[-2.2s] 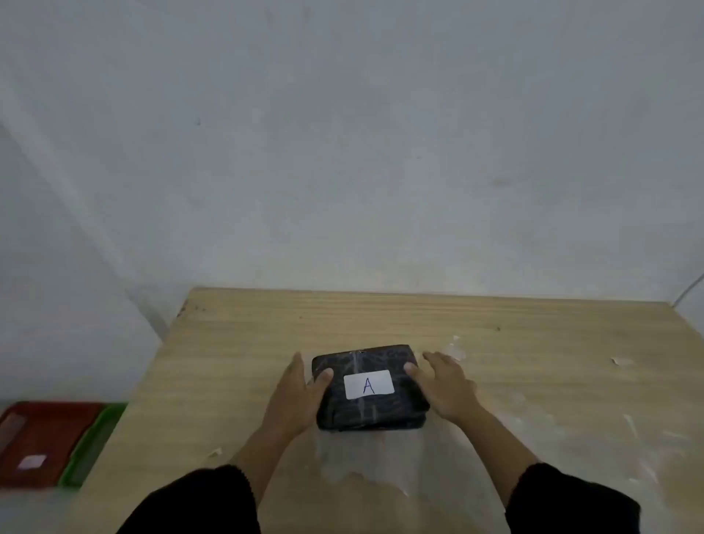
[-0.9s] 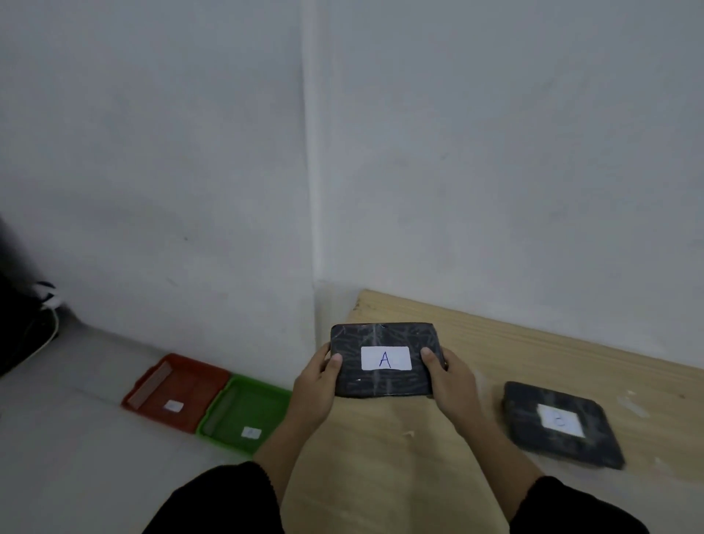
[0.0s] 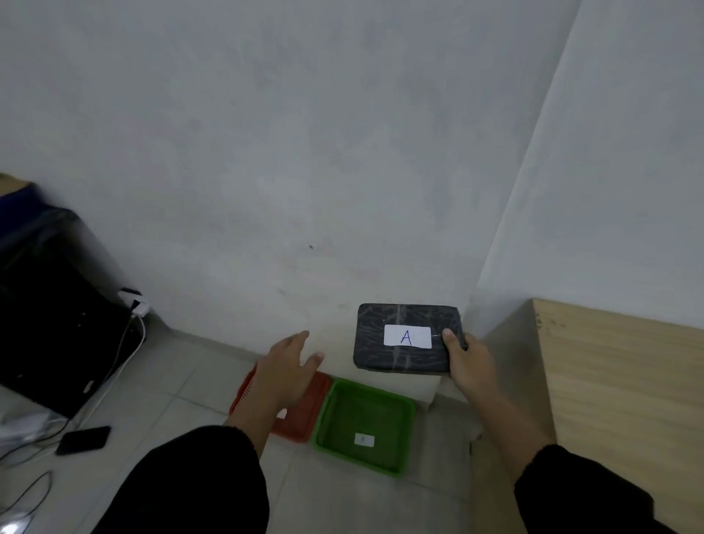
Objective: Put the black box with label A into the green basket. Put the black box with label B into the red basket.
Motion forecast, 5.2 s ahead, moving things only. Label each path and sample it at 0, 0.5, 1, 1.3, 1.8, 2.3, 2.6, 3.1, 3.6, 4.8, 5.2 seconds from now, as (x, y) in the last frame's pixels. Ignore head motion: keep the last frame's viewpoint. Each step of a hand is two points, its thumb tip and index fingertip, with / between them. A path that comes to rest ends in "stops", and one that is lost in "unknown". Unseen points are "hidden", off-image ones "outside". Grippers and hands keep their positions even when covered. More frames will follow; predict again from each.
black box with label A: (408, 338) (373, 333) (365, 369) (362, 395) (357, 410) (354, 407) stops
left hand: (319, 350)/(305, 327) (298, 332)/(299, 313) (311, 371)/(312, 356) (318, 395)/(320, 379) (324, 407)/(329, 391) (324, 407)/(329, 392) (324, 407)/(329, 392) (326, 405)/(328, 387) (323, 352)/(323, 337) outside outside
right hand: (447, 328)/(444, 342) (407, 332)/(408, 339) (389, 370)/(391, 374) (381, 396)/(381, 401) (373, 409)/(375, 412) (369, 407)/(372, 411) (367, 408)/(370, 411) (364, 412)/(376, 412) (375, 357)/(391, 357) outside outside

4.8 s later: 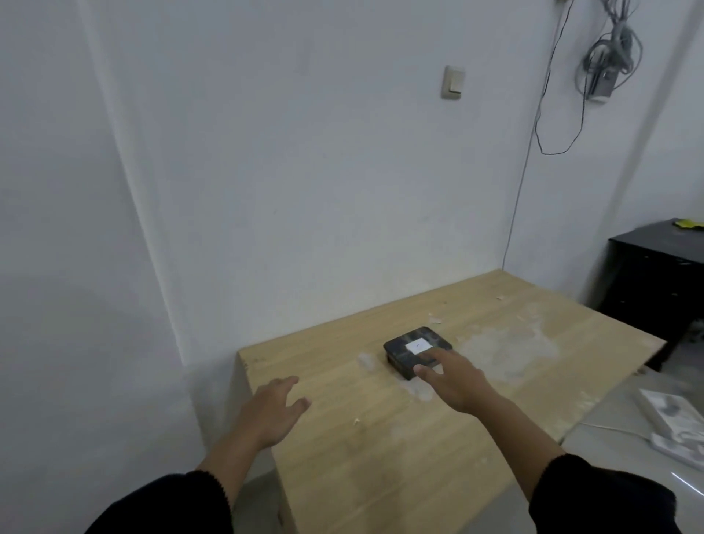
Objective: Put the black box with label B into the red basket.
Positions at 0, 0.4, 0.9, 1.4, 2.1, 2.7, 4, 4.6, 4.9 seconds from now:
black box with label B: (418, 349) (418, 349) (418, 349) (418, 348) (395, 326) (268, 406) outside outside outside
left hand: (309, 393)/(297, 373) (386, 334)/(374, 322) (394, 336)/(378, 328) (400, 351)/(405, 363) (374, 337)/(372, 337) (209, 476)/(192, 482) outside outside outside
right hand: (414, 366)/(423, 354) (462, 314)/(464, 308) (451, 314)/(449, 314) (434, 337)/(438, 349) (408, 310)/(404, 311) (296, 374)/(293, 375) outside outside outside

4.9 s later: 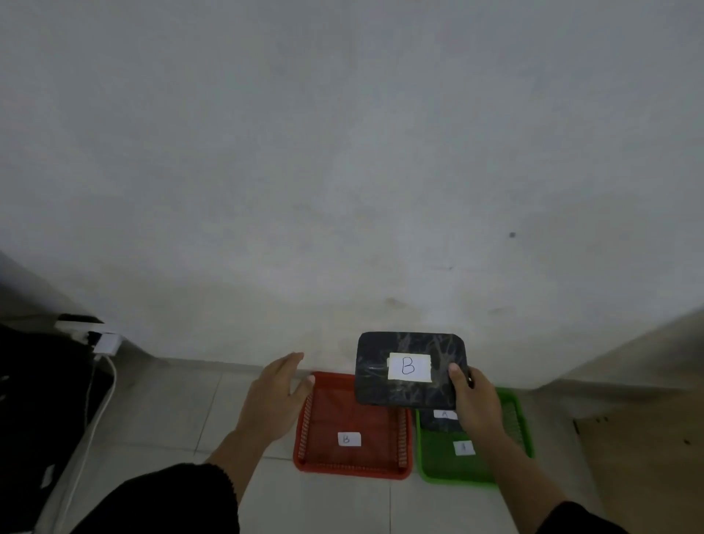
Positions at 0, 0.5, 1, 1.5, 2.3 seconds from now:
black box with label B: (409, 369) (366, 399) (359, 402) (346, 401) (336, 401)
left hand: (311, 375)/(301, 350) (312, 405)/(305, 387) stops
right hand: (452, 365)/(448, 373) (387, 397)/(391, 397) (377, 403)/(376, 405) (365, 401)/(366, 401) (358, 400)/(360, 400)

